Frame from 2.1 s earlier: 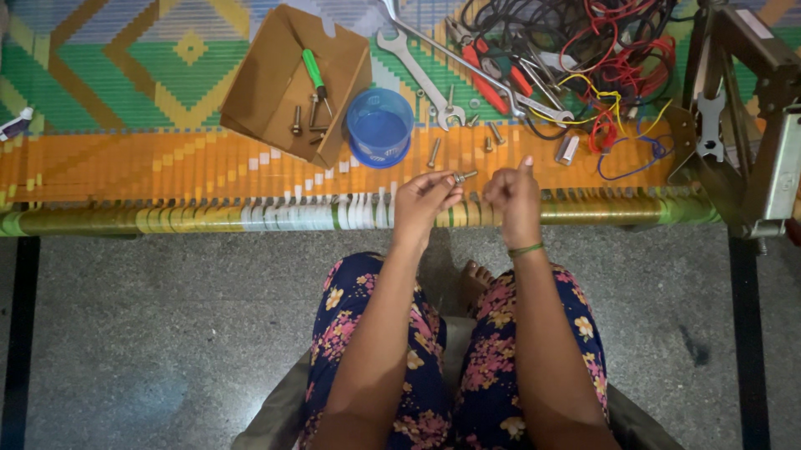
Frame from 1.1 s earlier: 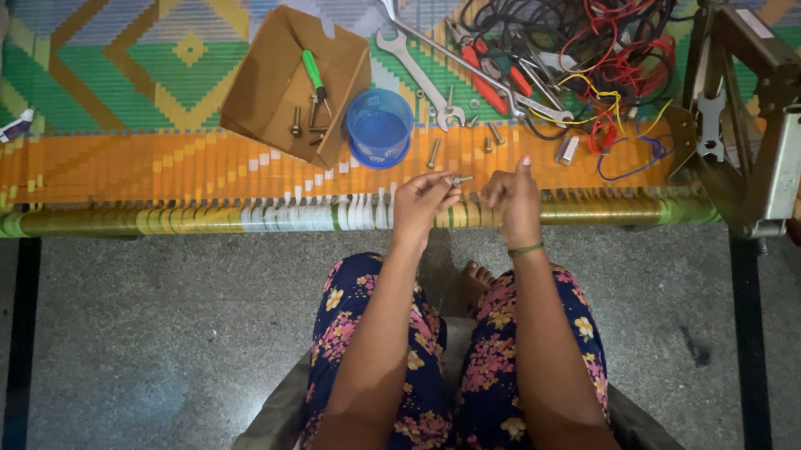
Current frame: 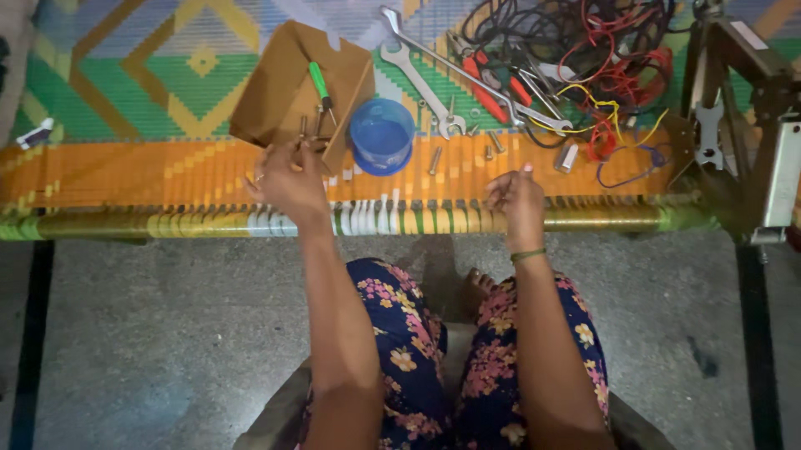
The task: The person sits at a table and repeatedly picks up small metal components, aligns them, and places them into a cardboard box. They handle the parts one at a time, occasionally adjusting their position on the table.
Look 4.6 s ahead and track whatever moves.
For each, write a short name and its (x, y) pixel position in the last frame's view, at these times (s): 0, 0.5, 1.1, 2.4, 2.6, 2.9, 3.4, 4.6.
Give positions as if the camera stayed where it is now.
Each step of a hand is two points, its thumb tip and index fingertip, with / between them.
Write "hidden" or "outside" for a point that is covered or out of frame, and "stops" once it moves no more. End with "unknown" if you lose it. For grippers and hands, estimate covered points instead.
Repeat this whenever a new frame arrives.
small steel bolt: (473, 130) (473, 130) hidden hidden hidden (442, 170) (435, 169) (430, 168)
small hex nut: (434, 122) (434, 122) (434, 122) (434, 122) (434, 122) (434, 122) (434, 122) (430, 160)
left hand: (307, 146)/(299, 142) (374, 145)/(367, 136) (478, 144)/(481, 139) (440, 172)/(444, 169) (437, 169)/(442, 168) (436, 177)/(440, 174) (432, 176)/(433, 172) (423, 172)/(427, 166)
right hand: (531, 165)/(492, 191) (536, 163)/(500, 186) (550, 158)/(511, 175) (438, 153)/(427, 129) (434, 151)/(428, 131) (452, 142)/(445, 133) (434, 151)/(434, 136) (435, 163)/(437, 156)

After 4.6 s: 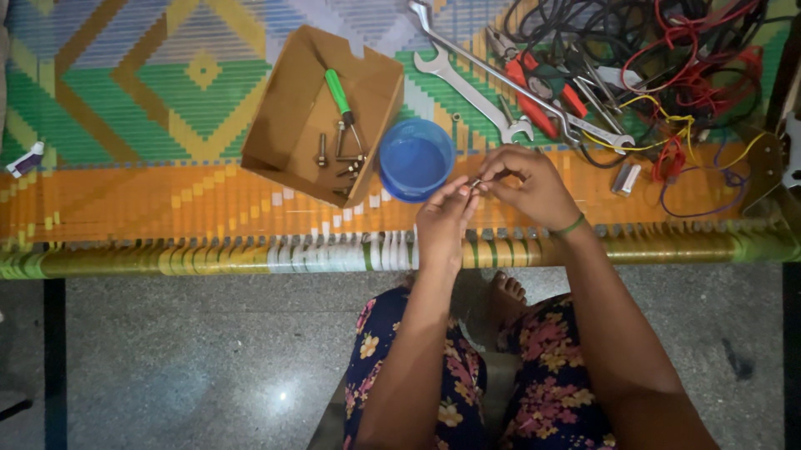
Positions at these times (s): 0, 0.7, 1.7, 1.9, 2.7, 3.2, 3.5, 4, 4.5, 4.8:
small steel bolt: (473, 185) (476, 186) (474, 186) (481, 185) (509, 204) (502, 205) (502, 205) (511, 209) (506, 206) (512, 209)
small hex nut: (456, 117) (456, 117) hidden hidden (525, 206) (509, 205) stops
left hand: (463, 189)/(466, 179) (469, 190)/(471, 179) (466, 187)/(472, 180) (468, 186)/(476, 180) (501, 204)/(503, 195) (496, 205)/(495, 195) (498, 207)/(498, 197) (508, 213)/(505, 204) (493, 201)/(493, 199) (505, 210)/(504, 208)
right hand: (484, 187)/(487, 179) (487, 190)/(480, 180) (456, 139)/(448, 125) (477, 158)/(470, 150) (529, 206)/(529, 194) (513, 210)/(511, 199) (511, 209)/(508, 200) (523, 201)/(525, 216) (519, 217)/(519, 205) (521, 208)/(527, 221)

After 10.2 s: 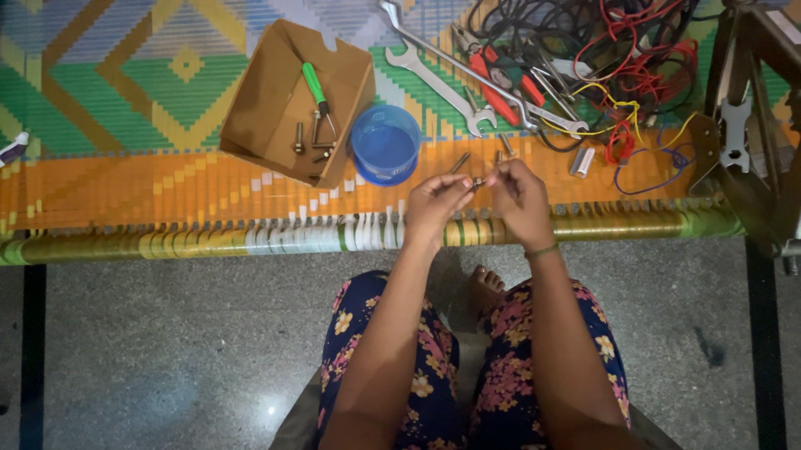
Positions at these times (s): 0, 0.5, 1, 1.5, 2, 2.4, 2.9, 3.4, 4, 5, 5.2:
small steel bolt: (479, 183) (481, 185) (481, 188) (480, 185) (478, 189) (478, 187) hidden hidden (313, 172) stops
medium steel bolt: (507, 145) (507, 145) (507, 145) (507, 145) (507, 145) (507, 145) (507, 145) (507, 145) (507, 145) (505, 160) (493, 164)
left hand: (466, 183)/(467, 178) (467, 182)/(469, 180) (469, 186)/(470, 180) (467, 182)/(468, 176) (472, 189)/(475, 182) (475, 190)/(477, 180) (313, 155)/(304, 145) (296, 161)/(283, 150) (415, 170)/(413, 158) (459, 191)/(469, 181) (462, 186)/(467, 177)
right hand: (494, 180)/(492, 183) (494, 176)/(491, 187) (492, 178)/(494, 185) (483, 193)/(481, 177) (484, 184)/(489, 194) (485, 181)/(483, 200) (500, 166)/(490, 182) (502, 165)/(494, 182) (521, 168)/(520, 163) (496, 181)/(490, 176) (488, 188)/(481, 177)

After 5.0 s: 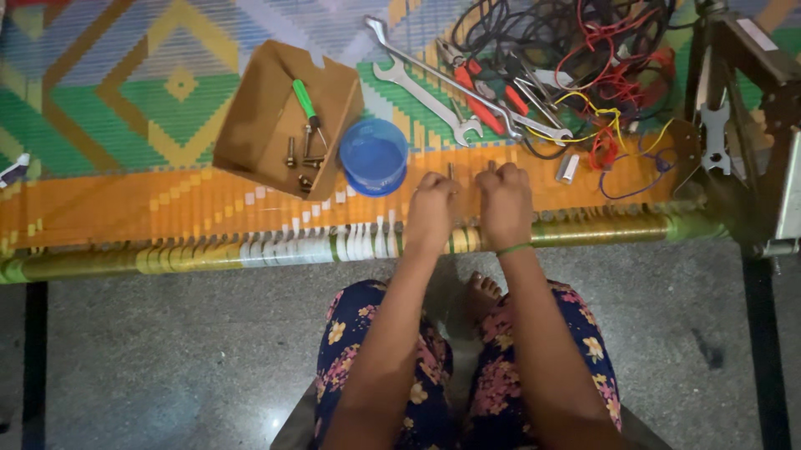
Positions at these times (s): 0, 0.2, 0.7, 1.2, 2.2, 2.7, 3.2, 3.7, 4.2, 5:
long steel bolt: (451, 174) (456, 174) (456, 175) (467, 168) (469, 168) (463, 167) (462, 171) hidden hidden hidden
medium steel bolt: (492, 166) (480, 170) (467, 173) (470, 170) (474, 164) hidden hidden hidden hidden hidden
left hand: (449, 197)/(458, 187) (452, 193)/(456, 183) (450, 188)/(453, 173) (451, 183)/(455, 172) (463, 190)/(466, 179) (457, 188)/(460, 166) (453, 184)/(457, 169) (445, 176)/(451, 168) (456, 174)/(462, 167) (445, 170)/(449, 161)
right hand: (485, 187)/(479, 181) (477, 194)/(470, 182) (468, 199)/(459, 185) (470, 194)/(463, 179) (473, 190)/(474, 174) (467, 190)/(463, 173) (466, 191)/(462, 181) (409, 162)/(408, 151) (293, 176)/(289, 178) (491, 164)/(492, 152)

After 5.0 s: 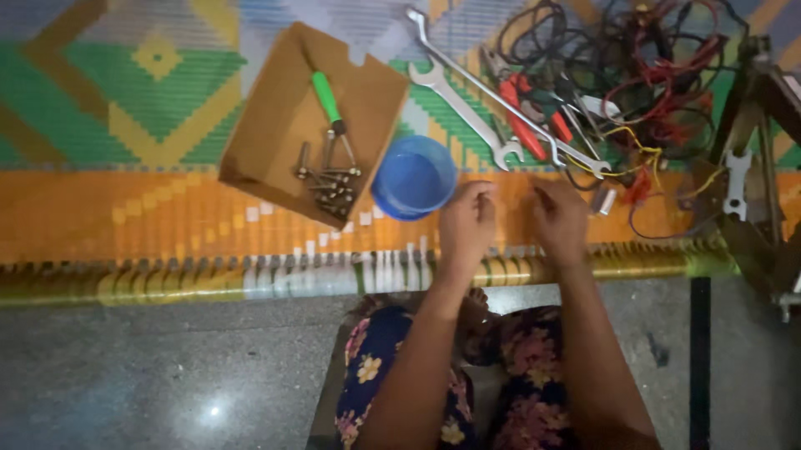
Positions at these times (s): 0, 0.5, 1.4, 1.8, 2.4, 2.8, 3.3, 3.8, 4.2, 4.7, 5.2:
long thin silver bolt: (497, 130) (497, 130) (497, 130) (501, 148) (500, 163) (495, 157) (502, 166) (489, 166) (495, 161) (495, 167) (510, 164)
left hand: (486, 197)/(491, 187) (493, 199)/(499, 186) (504, 179)/(506, 142) (505, 177)/(510, 166) (497, 158)/(492, 147) (489, 155)/(483, 148) (494, 161)/(492, 156) (478, 160)/(477, 159) (482, 156)/(484, 158) (483, 159)/(485, 160) (493, 162)/(495, 165)
right hand: (531, 194)/(533, 181) (514, 187)/(506, 171) (514, 175)/(521, 160) (522, 173)/(526, 164) (503, 193)/(498, 184) (508, 178)/(511, 174) (509, 187)/(507, 176) (513, 182)/(512, 175) (522, 166)/(522, 164) (525, 167)/(525, 161) (516, 171)/(516, 161)

